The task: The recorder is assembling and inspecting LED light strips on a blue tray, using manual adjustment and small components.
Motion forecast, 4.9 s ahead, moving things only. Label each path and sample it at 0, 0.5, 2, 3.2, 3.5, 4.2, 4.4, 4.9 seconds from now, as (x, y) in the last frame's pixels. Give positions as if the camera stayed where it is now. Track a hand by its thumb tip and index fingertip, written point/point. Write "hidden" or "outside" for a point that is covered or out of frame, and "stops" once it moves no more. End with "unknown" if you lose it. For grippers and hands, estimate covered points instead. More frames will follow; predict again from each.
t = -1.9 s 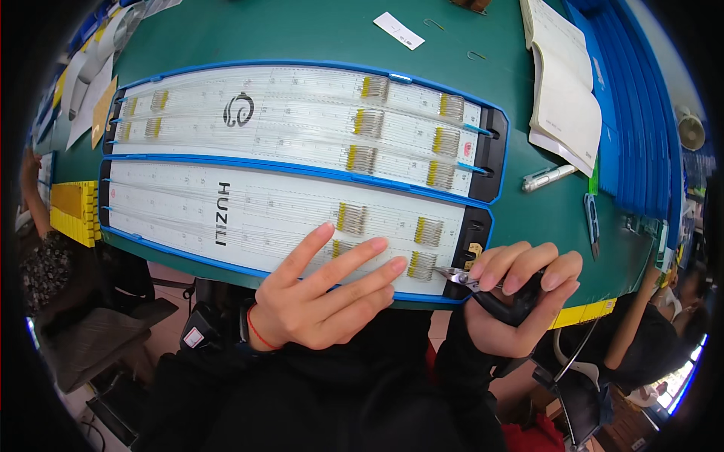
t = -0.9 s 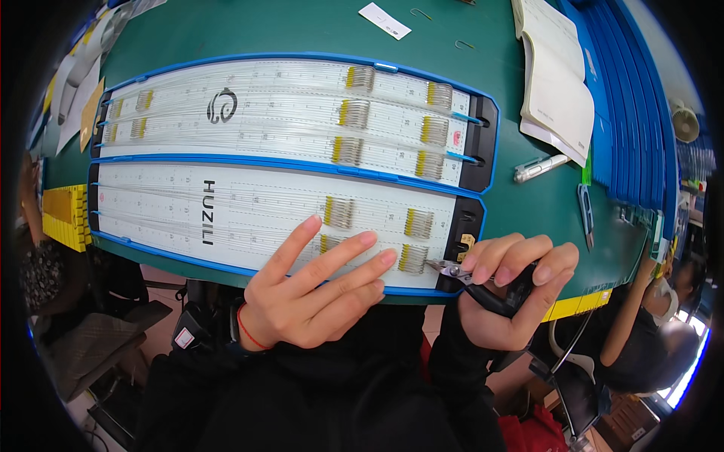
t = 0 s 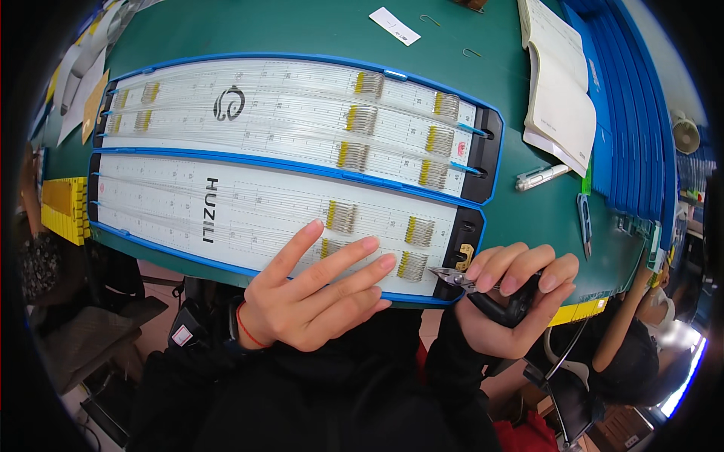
right hand: (576, 287)/(545, 283) (572, 287)/(546, 281) (575, 281)/(546, 277) (570, 275)/(539, 276) (559, 274)/(542, 275) (573, 287)/(540, 280) (575, 287)/(543, 281) (565, 282)/(538, 282)

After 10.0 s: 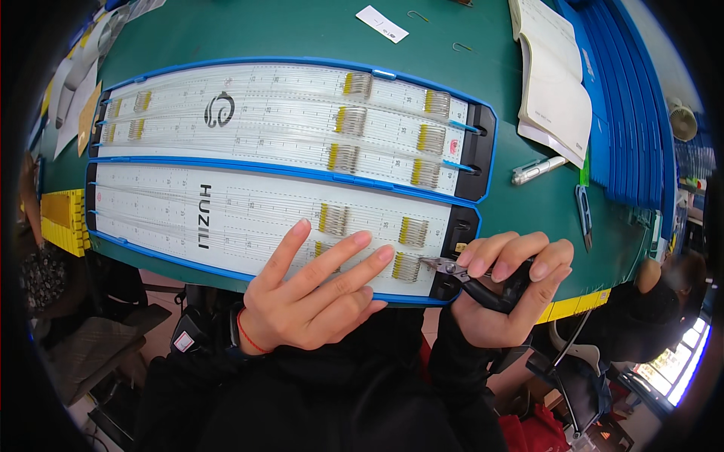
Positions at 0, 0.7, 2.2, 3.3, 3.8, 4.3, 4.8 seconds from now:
blue hinged tray with white HUZILI panels: (271, 169) (271, 169) (271, 169) (249, 177) hidden outside hidden
black-handled cutting pliers: (475, 287) (481, 286) (478, 285) hidden (555, 256) stops
left hand: (376, 298)/(346, 298) (377, 300)/(345, 298) (376, 298)/(346, 300) (341, 320)/(321, 321) outside outside outside
right hand: (569, 268)/(535, 269) (574, 270)/(544, 270) (558, 263)/(544, 260) (427, 91)/(422, 137) (573, 64)/(497, 25) (535, 33)/(459, 8) (528, 27)/outside

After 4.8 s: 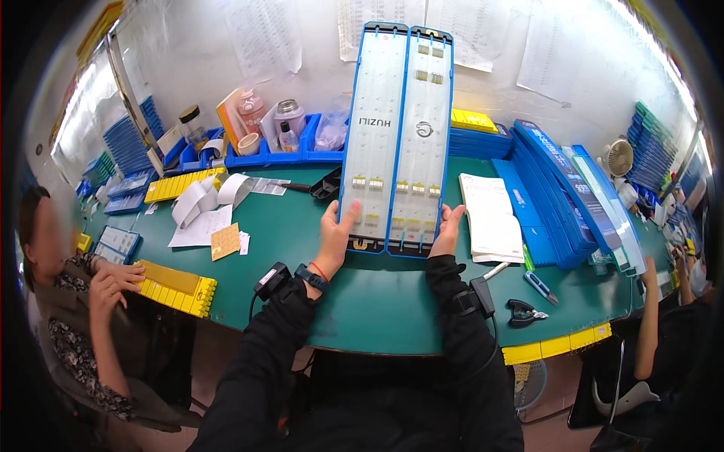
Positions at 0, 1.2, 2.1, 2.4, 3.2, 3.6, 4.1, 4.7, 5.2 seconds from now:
blue hinged tray with white HUZILI panels: (399, 138) (397, 137) (396, 146) (382, 133) (339, 154) (358, 301) (364, 299) stops
left hand: (352, 200)/(356, 204) (357, 203)/(360, 202) (357, 208)/(355, 202) (333, 199)/(333, 194) (266, 208)/(273, 198) (250, 249)/(257, 242) (298, 236)/(307, 226) (380, 385)/(391, 372) (300, 414)/(301, 410)
right hand: (463, 207)/(430, 202) (429, 206)/(427, 207) (424, 213)/(424, 209) (416, 210)/(422, 203) (456, 357)/(462, 329) (582, 361)/(590, 351) (577, 359)/(583, 357) (586, 353)/(585, 349) (465, 368)/(470, 368)

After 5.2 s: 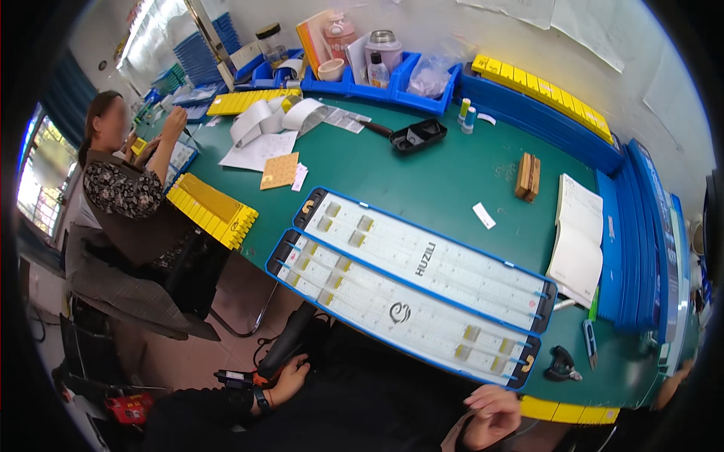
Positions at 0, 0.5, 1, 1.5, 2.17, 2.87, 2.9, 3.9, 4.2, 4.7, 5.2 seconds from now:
left hand: (306, 361)/(310, 356) (301, 358)/(306, 363) (327, 345)/(330, 370) (353, 350)/(346, 357) (295, 378)/(293, 356) (312, 378)/(304, 354) (312, 377)/(305, 353) (312, 371)/(310, 351) (308, 375)/(309, 351) outside (310, 312)/(318, 333)
right hand: (479, 410)/(484, 409) (488, 406)/(489, 404) (475, 417)/(472, 417) (401, 426)/(405, 427) (387, 433)/(394, 434) (385, 434)/(393, 434) (385, 434)/(393, 434) (381, 435)/(386, 435) (386, 440)/(394, 438) outside (638, 240)/(634, 219)

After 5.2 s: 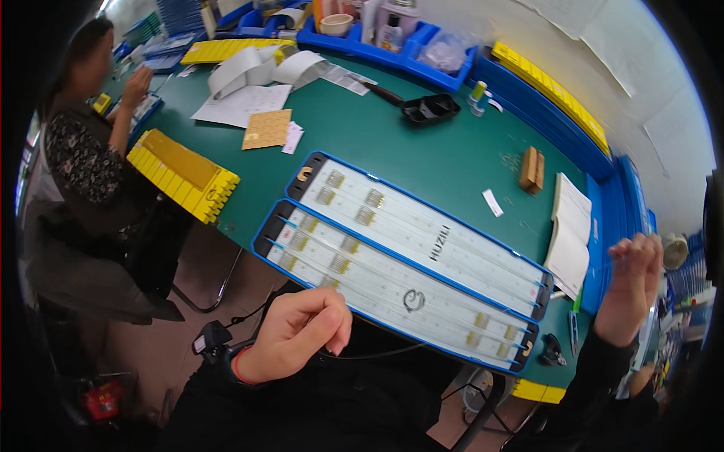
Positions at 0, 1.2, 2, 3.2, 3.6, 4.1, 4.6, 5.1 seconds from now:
blue hinged tray with white HUZILI panels: (421, 268) (396, 255) (395, 253) (393, 250) (419, 263) (437, 282) (416, 283) (431, 284)
left hand: (338, 312)/(345, 335) (282, 196)/(285, 180) (316, 217)/(318, 191) (315, 216)/(320, 195) (310, 223)/(333, 205) (301, 234)/(331, 206) (280, 224)/(311, 193) (445, 322)/(462, 291)
right hand: (643, 252)/(640, 233) (381, 223)/(379, 217) (361, 208)/(362, 207) (358, 208)/(362, 210) (404, 240)/(402, 217) (492, 225)/(499, 224) (537, 218)/(539, 211) (494, 323)/(489, 304)

